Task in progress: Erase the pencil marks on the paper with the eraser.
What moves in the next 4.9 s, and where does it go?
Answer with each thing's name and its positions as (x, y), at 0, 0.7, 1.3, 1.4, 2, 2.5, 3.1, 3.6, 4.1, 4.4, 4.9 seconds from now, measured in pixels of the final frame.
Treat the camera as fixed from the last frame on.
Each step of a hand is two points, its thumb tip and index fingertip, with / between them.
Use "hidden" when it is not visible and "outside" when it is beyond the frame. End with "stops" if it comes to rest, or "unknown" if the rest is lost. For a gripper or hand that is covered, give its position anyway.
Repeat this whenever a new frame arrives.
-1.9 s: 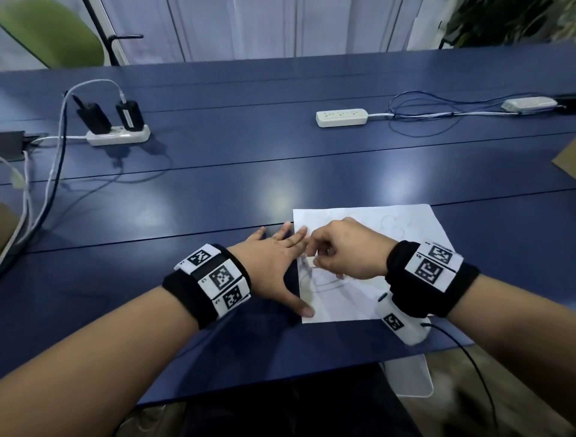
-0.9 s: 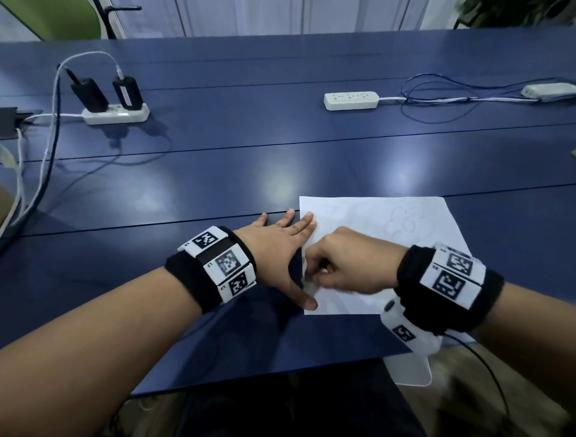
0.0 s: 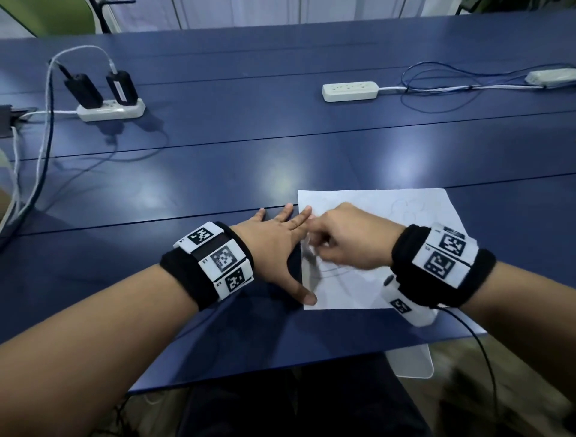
small white eraser: (311, 248) (315, 240) (312, 276) (320, 240) (314, 286) (317, 260) (321, 254) (312, 276) (325, 238) (320, 271) (330, 241)
right hand: (320, 248)/(322, 251) (325, 240)/(325, 242) (319, 273)/(323, 275) (328, 238)/(330, 241) (320, 282)/(325, 285) (327, 257)/(326, 260) (331, 252)/(333, 257) (321, 274)/(321, 282) (333, 235)/(334, 240) (331, 266)/(332, 272) (339, 236)/(339, 241)

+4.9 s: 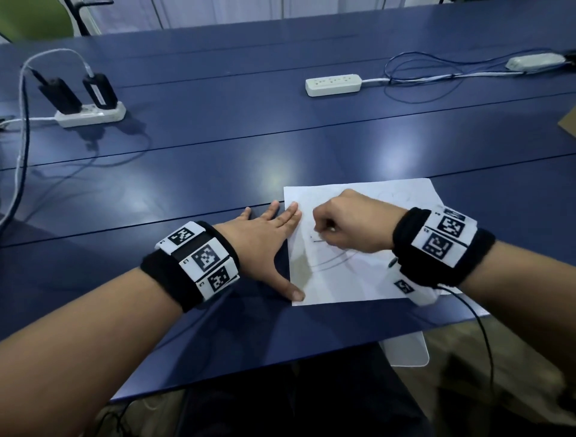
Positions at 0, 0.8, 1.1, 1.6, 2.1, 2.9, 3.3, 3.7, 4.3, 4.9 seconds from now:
small white eraser: (316, 236) (320, 237) (321, 236) (325, 234) (308, 269) (310, 277) (312, 280) (316, 276) (331, 227) (294, 243)
left hand: (301, 301)/(299, 210) (301, 300)/(299, 211) (301, 300)/(299, 211) (301, 300)/(299, 211) (301, 301)/(299, 211) (301, 300)/(299, 210) (301, 300)/(299, 211) (301, 301)/(299, 210) (300, 301)/(299, 211) (278, 293)/(276, 205)
right hand: (324, 231)/(325, 235) (331, 228)/(333, 234) (330, 231)/(333, 237) (336, 229)/(335, 236) (319, 265)/(321, 270) (320, 272)/(324, 278) (323, 276)/(324, 281) (326, 273)/(327, 278) (342, 221)/(342, 227) (303, 236)/(300, 242)

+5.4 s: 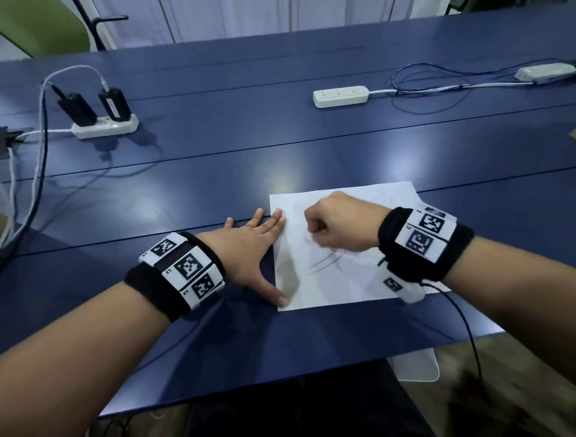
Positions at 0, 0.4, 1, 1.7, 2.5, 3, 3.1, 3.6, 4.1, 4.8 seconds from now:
small white eraser: (309, 238) (305, 269) (314, 235) (308, 267) (317, 256) (327, 231) (319, 258) (320, 265) (334, 235) (328, 269)
left hand: (286, 306)/(284, 217) (286, 306)/(284, 217) (285, 307)/(283, 217) (285, 307)/(283, 217) (284, 306)/(284, 217) (284, 307)/(284, 217) (284, 307)/(283, 218) (283, 307)/(283, 217) (283, 306)/(284, 217) (320, 284)/(313, 225)
right hand: (320, 234)/(319, 238) (318, 263)/(319, 268) (323, 228)/(324, 233) (315, 261)/(317, 267) (324, 246)/(325, 252) (337, 221)/(339, 228) (330, 250)/(334, 254) (327, 260)/(336, 264) (344, 227)/(348, 235) (338, 264)/(338, 270)

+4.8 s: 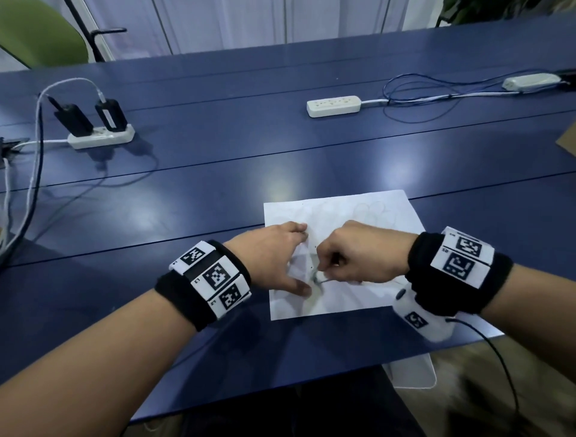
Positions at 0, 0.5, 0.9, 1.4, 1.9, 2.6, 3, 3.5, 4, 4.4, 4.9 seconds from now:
small white eraser: (320, 277) (327, 235) (330, 234) (320, 272) (327, 259) (326, 268) (330, 249) (334, 239) (327, 271) (333, 256) (341, 237)
left hand: (313, 292)/(306, 232) (313, 293)/(306, 233) (313, 292)/(306, 232) (313, 291)/(306, 233) (314, 291)/(306, 233) (314, 292)/(308, 232) (314, 291)/(307, 232) (313, 292)/(306, 232) (314, 291)/(309, 231) (311, 292)/(322, 239) (311, 292)/(322, 238)
right hand: (331, 272)/(331, 277) (334, 229)/(334, 238) (339, 226)/(340, 233) (331, 266)/(332, 272) (333, 253)/(335, 257) (335, 263)/(339, 267) (338, 244)/(341, 250) (343, 235)/(345, 241) (337, 264)/(340, 268) (339, 252)/(344, 255) (350, 232)/(354, 237)

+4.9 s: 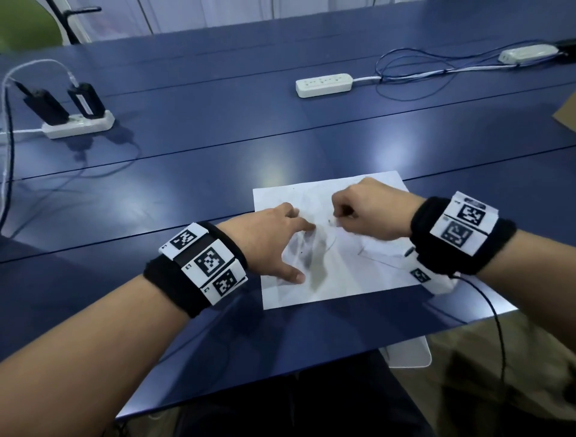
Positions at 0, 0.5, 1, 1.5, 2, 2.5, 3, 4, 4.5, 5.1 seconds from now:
small white eraser: (333, 222) (322, 258) (339, 225) (331, 252) (340, 225) (333, 244) (334, 236) (335, 243) (332, 236) (361, 220)
white paper sheet with pencil drawings: (337, 237) (337, 237) (337, 237) (337, 237) (337, 237) (337, 237) (337, 237) (337, 237) (337, 237) (311, 269)
left hand: (304, 279)/(314, 223) (305, 279)/(314, 223) (304, 280)/(313, 225) (303, 280)/(312, 224) (304, 280)/(312, 225) (303, 279)/(310, 225) (304, 280)/(312, 225) (303, 280)/(312, 226) (303, 281)/(313, 225) (261, 312)/(284, 248)
right hand: (343, 216)/(346, 221) (331, 255)/(336, 259) (349, 218)/(350, 225) (341, 247)/(347, 253) (350, 216)/(353, 225) (342, 235)/(348, 243) (340, 229)/(342, 236) (344, 234)/(349, 241) (343, 229)/(343, 237) (355, 219)/(363, 221)

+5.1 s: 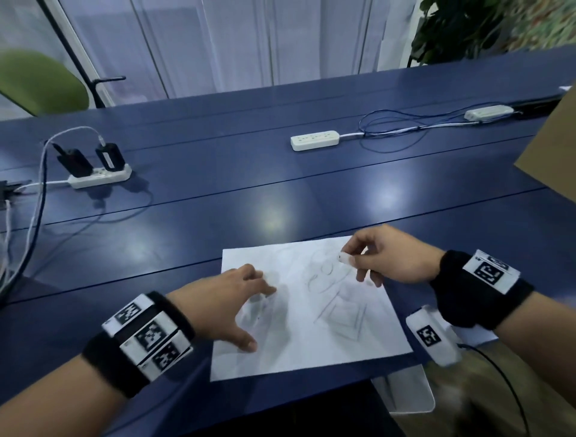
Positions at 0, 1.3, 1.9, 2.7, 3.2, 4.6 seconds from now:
small white eraser: (346, 259) (300, 282) (301, 262) (299, 273) (300, 294) (306, 286)
left hand: (257, 347)/(279, 285) (299, 317)/(290, 264) (298, 318)/(289, 262) (298, 319)/(287, 266) (299, 317)/(289, 263) (284, 331)/(285, 259)
right hand: (340, 258)/(348, 260) (312, 283)/(312, 286) (307, 261)/(311, 267) (308, 272)/(309, 278) (309, 300)/(309, 305) (312, 284)/(314, 291)

